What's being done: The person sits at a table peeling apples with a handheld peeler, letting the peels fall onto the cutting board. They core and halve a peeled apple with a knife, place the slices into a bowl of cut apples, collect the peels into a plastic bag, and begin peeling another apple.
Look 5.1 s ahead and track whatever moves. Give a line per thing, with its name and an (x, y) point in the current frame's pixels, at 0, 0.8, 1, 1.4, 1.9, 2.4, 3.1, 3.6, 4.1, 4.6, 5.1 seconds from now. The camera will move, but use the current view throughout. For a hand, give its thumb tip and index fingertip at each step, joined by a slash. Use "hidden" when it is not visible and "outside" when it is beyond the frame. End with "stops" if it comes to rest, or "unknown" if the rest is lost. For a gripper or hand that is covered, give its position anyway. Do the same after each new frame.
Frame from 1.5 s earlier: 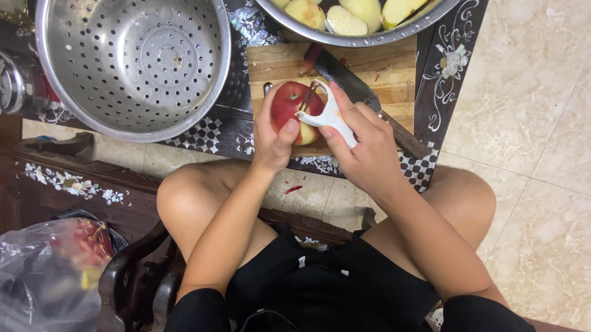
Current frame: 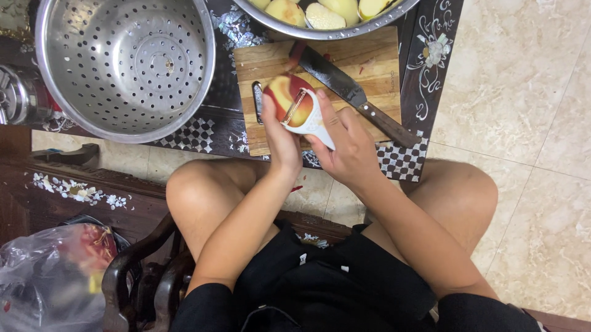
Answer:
partly peeled red apple: (289, 101) (299, 113) (294, 113) (291, 112) (285, 112) (283, 108) (299, 99) (253, 72) (283, 105) (290, 112) (239, 74)
white Y-shaped peeler: (312, 120) (330, 127) (342, 92) (341, 93) (328, 112) (312, 116) (321, 111) (325, 114) (331, 106) (318, 115) (336, 108)
left hand: (260, 95)/(286, 79) (287, 113)/(301, 89) (273, 108)/(296, 94) (269, 108)/(291, 94) (269, 114)/(287, 87) (271, 107)/(282, 85) (267, 83)/(297, 74) (216, 68)/(256, 52) (261, 101)/(283, 76) (271, 109)/(292, 90) (206, 80)/(235, 57)
right hand: (310, 139)/(322, 92) (316, 121)/(322, 111) (329, 107)/(331, 100) (332, 103)/(337, 88) (328, 125)/(330, 80) (309, 134)/(316, 86) (315, 128)/(331, 80) (322, 130)/(336, 85) (329, 122)/(333, 77) (314, 132)/(322, 84) (333, 121)/(342, 82)

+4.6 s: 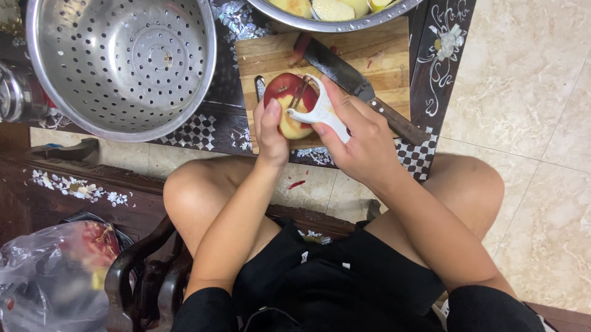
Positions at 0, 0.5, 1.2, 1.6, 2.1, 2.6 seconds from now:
partly peeled red apple: (291, 106) (237, 66) (283, 88) (287, 85) (287, 86) (274, 84)
white Y-shaped peeler: (320, 110) (339, 102) (350, 83) (355, 73) (325, 97) (316, 102)
left hand: (272, 103)/(293, 83) (203, 73)/(233, 48) (254, 80)/(288, 67) (266, 82)/(292, 62) (279, 88)/(278, 58) (238, 78)/(262, 60)
right hand: (316, 127)/(326, 78) (336, 116)/(345, 74) (327, 101)/(334, 78) (337, 88)/(356, 57) (314, 116)/(327, 58) (309, 121)/(323, 68)

